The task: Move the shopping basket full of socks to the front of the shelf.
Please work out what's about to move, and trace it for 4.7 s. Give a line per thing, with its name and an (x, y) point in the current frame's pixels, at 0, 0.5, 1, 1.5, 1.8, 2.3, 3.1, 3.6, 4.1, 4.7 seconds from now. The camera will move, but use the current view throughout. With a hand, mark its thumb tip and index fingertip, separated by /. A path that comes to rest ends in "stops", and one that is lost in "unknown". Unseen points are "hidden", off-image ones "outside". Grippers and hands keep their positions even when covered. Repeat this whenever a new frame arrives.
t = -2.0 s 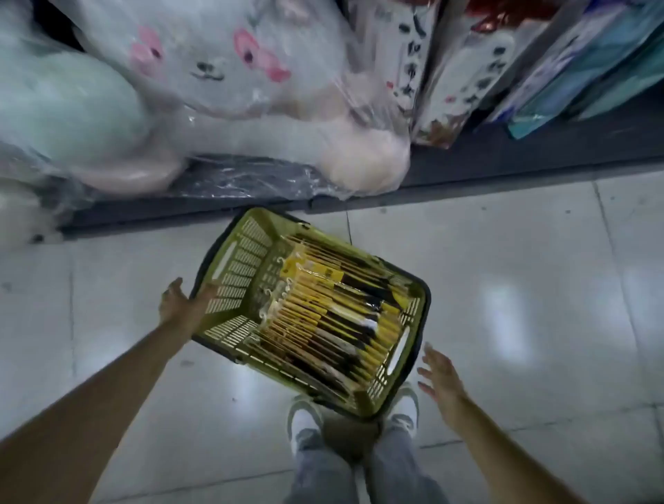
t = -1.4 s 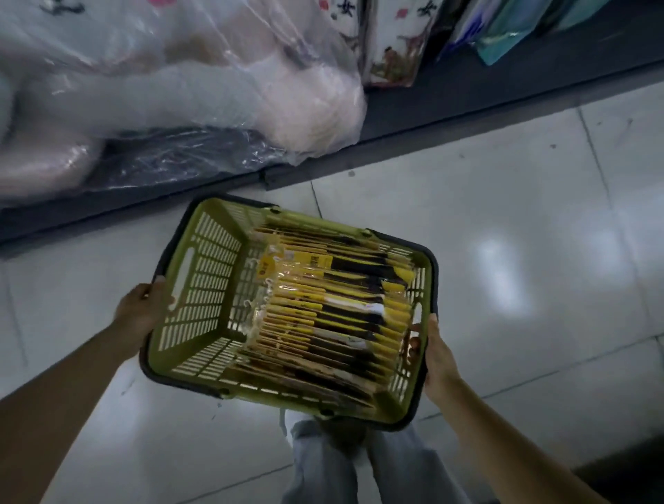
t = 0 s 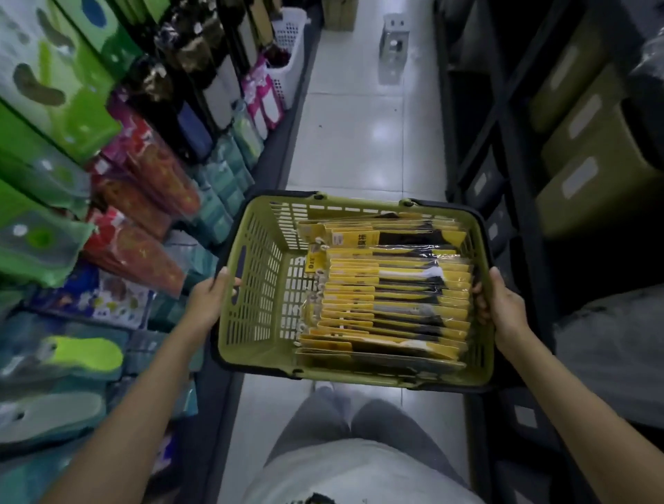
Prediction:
green shopping basket: (355, 291) (369, 118) (371, 13) outside outside outside outside outside outside (339, 25)
left hand: (226, 267)/(241, 282) (276, 96)/(286, 117) outside/(307, 15) outside outside outside outside outside (334, 11)/(337, 16) (331, 47)/(335, 56)
right hand: (490, 268)/(472, 294) (470, 106)/(459, 123) (449, 5)/(440, 20) outside outside outside outside outside outside (326, 15)/(332, 20)

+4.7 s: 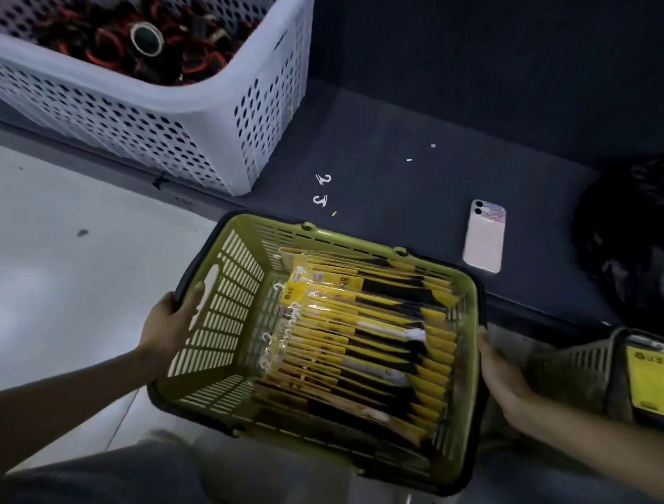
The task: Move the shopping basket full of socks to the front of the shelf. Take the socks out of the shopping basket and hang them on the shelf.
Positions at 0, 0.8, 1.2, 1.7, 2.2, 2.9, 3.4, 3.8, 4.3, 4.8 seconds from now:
green shopping basket: (320, 351) (335, 380) (335, 380) (335, 380) (335, 380) hidden hidden hidden hidden hidden
black sock pack with red logo: hidden hidden (356, 331) (394, 301) (427, 179) outside outside outside hidden hidden
left hand: (201, 282)/(198, 300) (316, 312)/(305, 305) (304, 310)/(296, 301) (328, 247)/(341, 226) outside unknown
right hand: (479, 325)/(460, 351) (325, 331)/(337, 305) (336, 325)/(343, 317) (454, 199)/(427, 211) outside unknown

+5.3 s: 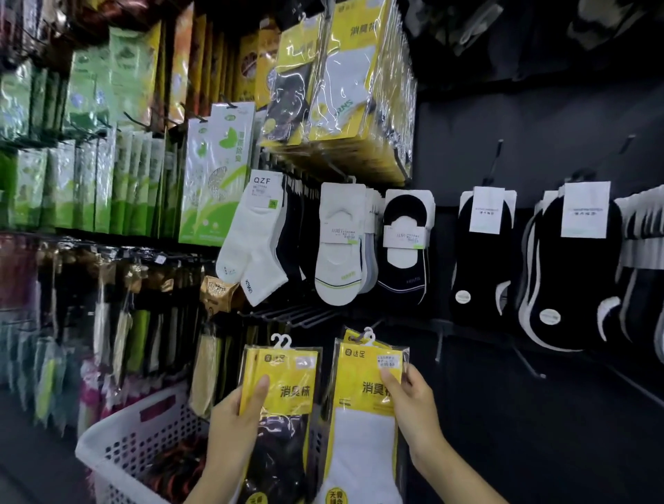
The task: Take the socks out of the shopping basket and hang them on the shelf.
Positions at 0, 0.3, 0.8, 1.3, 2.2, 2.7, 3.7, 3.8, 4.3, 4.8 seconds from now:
white sock pack with green logo: (363, 426) (356, 428) (370, 408) (369, 394) hidden hidden hidden hidden hidden hidden
black sock pack with blue logo: (279, 428) (262, 421) (270, 440) (314, 471) (357, 438) (359, 411) hidden hidden hidden hidden
white sock pack with red logo: hidden hidden hidden (282, 373) (270, 439) (268, 427) (364, 439) (366, 438) (359, 411) (368, 393)
left hand: (266, 376)/(256, 410) (251, 367)/(226, 406) (258, 378)/(240, 412) (309, 382)/(306, 380) (258, 367)/(250, 389) (255, 359)/(250, 379) (338, 378)/(341, 376) (335, 378)/(334, 370) (337, 383)/(332, 370) (344, 411)/(335, 394)
right hand: (381, 370)/(376, 364) (366, 365)/(365, 360) (382, 375)/(386, 381) (366, 395)/(362, 389) (385, 372)/(383, 370) (380, 361)/(383, 359) (387, 379)/(384, 380) (387, 373)/(383, 376) (377, 367)/(378, 375) (397, 413)/(403, 411)

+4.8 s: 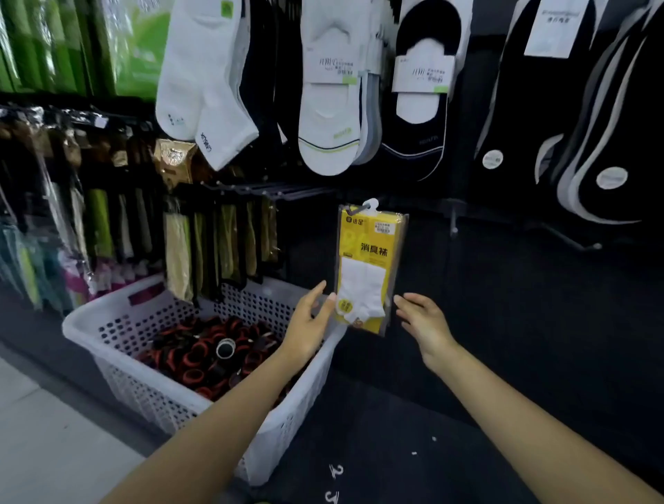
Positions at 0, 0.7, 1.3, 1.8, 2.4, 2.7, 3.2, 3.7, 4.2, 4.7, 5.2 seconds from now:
black sock pack with yellow card: hidden hidden hidden outside (380, 445) (370, 390) (348, 310) (356, 296) (361, 273) (361, 273) hidden
black sock pack with yellow card: hidden hidden hidden hidden (336, 375) (285, 374) (246, 292) (249, 293) (273, 317) (347, 339) (356, 311)
black sock pack with yellow card: hidden hidden hidden hidden (309, 370) (242, 319) (192, 249) (200, 243) (228, 258) (268, 309) (240, 295)
left hand: (335, 293)/(325, 278) outside outside (344, 502)/(351, 482) (350, 400)/(346, 384) (265, 321)/(266, 344) (217, 246)/(227, 271) (229, 247)/(234, 273) (259, 264)/(259, 277) (259, 255)/(261, 285) (225, 235)/(218, 266)
right hand: (394, 296)/(401, 294) outside outside outside (405, 374)/(406, 357) (404, 319)/(395, 315) (370, 247)/(365, 248) (377, 246)/(374, 254) (375, 260)/(371, 264) (377, 270)/(371, 270) (374, 244)/(373, 251)

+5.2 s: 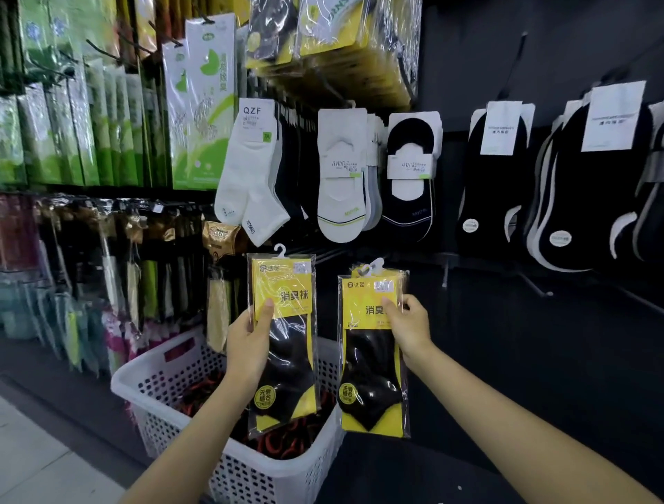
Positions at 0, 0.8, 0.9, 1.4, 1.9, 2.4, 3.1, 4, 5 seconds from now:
black sock pack with yellow card: (372, 353) (371, 330) (375, 326) hidden hidden hidden hidden hidden hidden
black sock pack with yellow card: (284, 343) (308, 366) (325, 373) (378, 361) (367, 357) (356, 367) (374, 324) stops
left hand: (270, 297)/(266, 322) (298, 325)/(299, 344) (313, 329)/(321, 333) (342, 318)/(347, 310) (335, 319)/(338, 309) (343, 310)/(347, 307) (348, 349)/(336, 341) outside outside
right hand: (383, 296)/(383, 302) (378, 312)/(379, 315) (365, 316)/(364, 318) (396, 305)/(391, 300) (375, 302)/(373, 303) (377, 302)/(372, 301) (404, 349)/(403, 348) outside outside

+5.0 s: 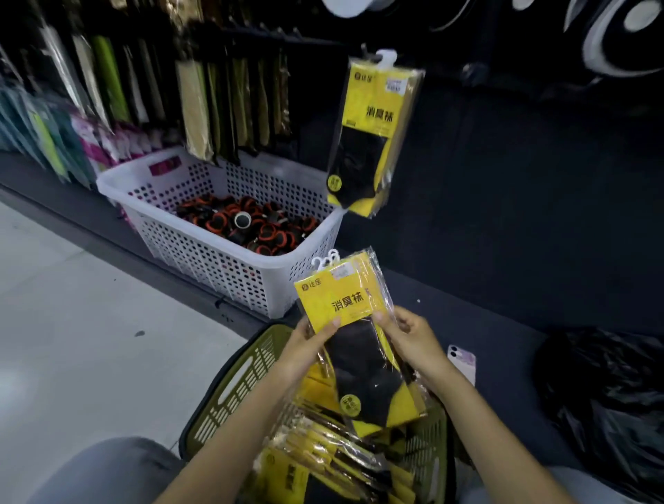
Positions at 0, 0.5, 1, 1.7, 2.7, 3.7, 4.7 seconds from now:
black sock pack with yellow card: (358, 345) (348, 276) (369, 213) (367, 152) (391, 73) hidden hidden
black sock pack with yellow card: hidden (298, 222) (290, 214) (279, 163) (324, 176) (364, 153) (385, 70)
black sock pack with yellow card: hidden hidden hidden hidden (287, 101) (275, 167) (347, 192)
left hand: (340, 321)/(329, 312) (347, 244)/(327, 219) (275, 135)/(287, 160) (267, 95)/(242, 130) (319, 98)/(317, 106) (257, 91)/(239, 134) (289, 88)/(282, 125)
right hand: (373, 314)/(366, 313) (373, 222)/(378, 213) (402, 141)/(401, 144) (385, 101)/(389, 110) (350, 119)/(353, 118) (382, 103)/(392, 117) (384, 117)/(377, 126)

